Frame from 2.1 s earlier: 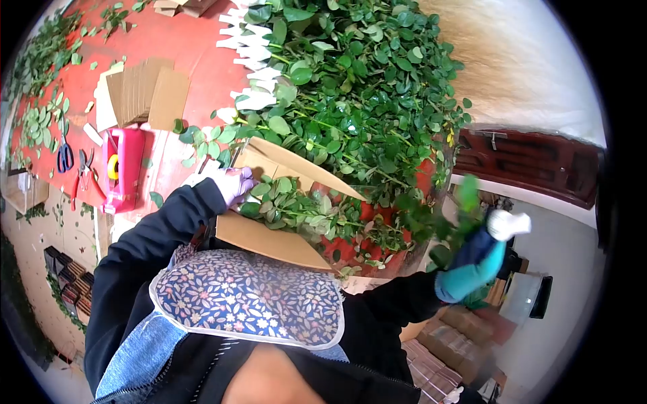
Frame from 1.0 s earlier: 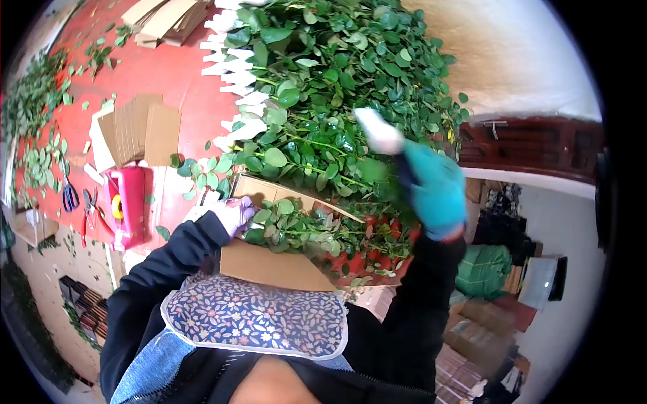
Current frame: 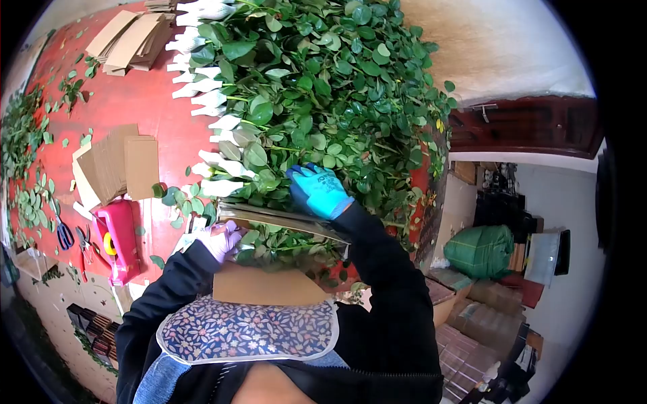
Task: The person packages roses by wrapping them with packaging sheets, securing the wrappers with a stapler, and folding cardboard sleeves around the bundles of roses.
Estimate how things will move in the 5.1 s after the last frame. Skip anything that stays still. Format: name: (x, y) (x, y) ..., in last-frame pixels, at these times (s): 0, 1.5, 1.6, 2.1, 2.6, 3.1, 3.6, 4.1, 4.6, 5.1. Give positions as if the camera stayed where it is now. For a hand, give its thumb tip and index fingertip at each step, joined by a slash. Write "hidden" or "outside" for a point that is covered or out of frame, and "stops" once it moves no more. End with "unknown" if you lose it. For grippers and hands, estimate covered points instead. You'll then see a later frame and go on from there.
long-stemmed rose with white bud: (288, 180) (296, 151) (286, 160) (521, 159) (311, 166) (389, 165) (286, 232) (271, 224) (270, 230) (266, 231)
left hand: (233, 251)/(247, 231) (236, 245)/(244, 228) (232, 248)/(244, 230) (234, 245)/(242, 229) (231, 245)/(240, 226) (229, 242)/(239, 222) (241, 229)/(238, 223) (233, 238)/(238, 225) (226, 238)/(231, 232) (229, 240)/(232, 231)
right hand: (295, 188)/(291, 171) (304, 155)/(313, 136) (297, 167)/(305, 151) (517, 154)/(499, 124) (339, 167)/(337, 152) (396, 176)/(400, 163) (312, 237)/(309, 223) (301, 225)/(303, 219) (297, 234)/(301, 216) (362, 186)/(356, 172)

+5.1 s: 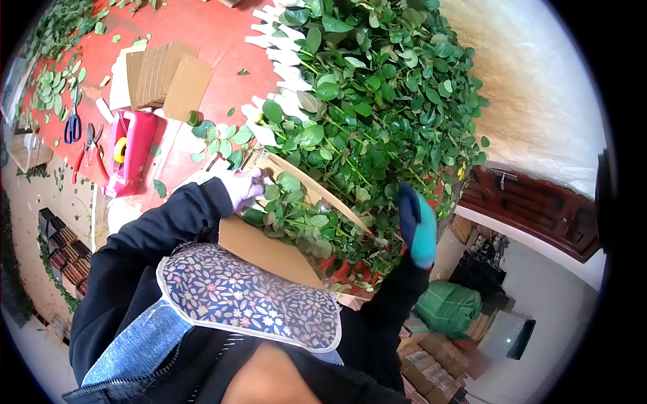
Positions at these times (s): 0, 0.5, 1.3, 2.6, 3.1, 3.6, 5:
long-stemmed rose with white bud: hidden (367, 141) (385, 222) (292, 184) (288, 187) (286, 180) (286, 180)
left hand: (247, 200)/(254, 193) (247, 200)/(255, 194) (254, 198)/(260, 192) (248, 178)/(260, 173) (266, 168)/(267, 167) (237, 150)/(236, 150) (239, 180)/(232, 171)
right hand: (402, 202)/(401, 187) (383, 155)/(377, 148) (412, 250)/(408, 233) (292, 190)/(296, 185) (292, 192)/(296, 183) (292, 191)/(296, 182) (293, 195)/(300, 177)

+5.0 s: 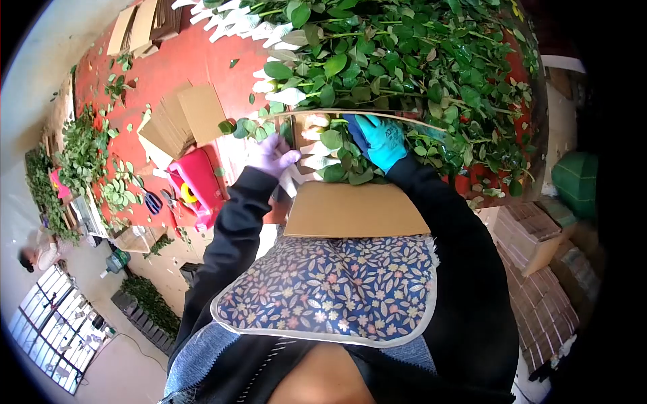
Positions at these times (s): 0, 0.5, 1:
white mesh bud sleeve: (314, 149) (254, 156) hidden
left hand: (295, 153)/(284, 149) (247, 153)/(245, 156) (307, 165)/(307, 163)

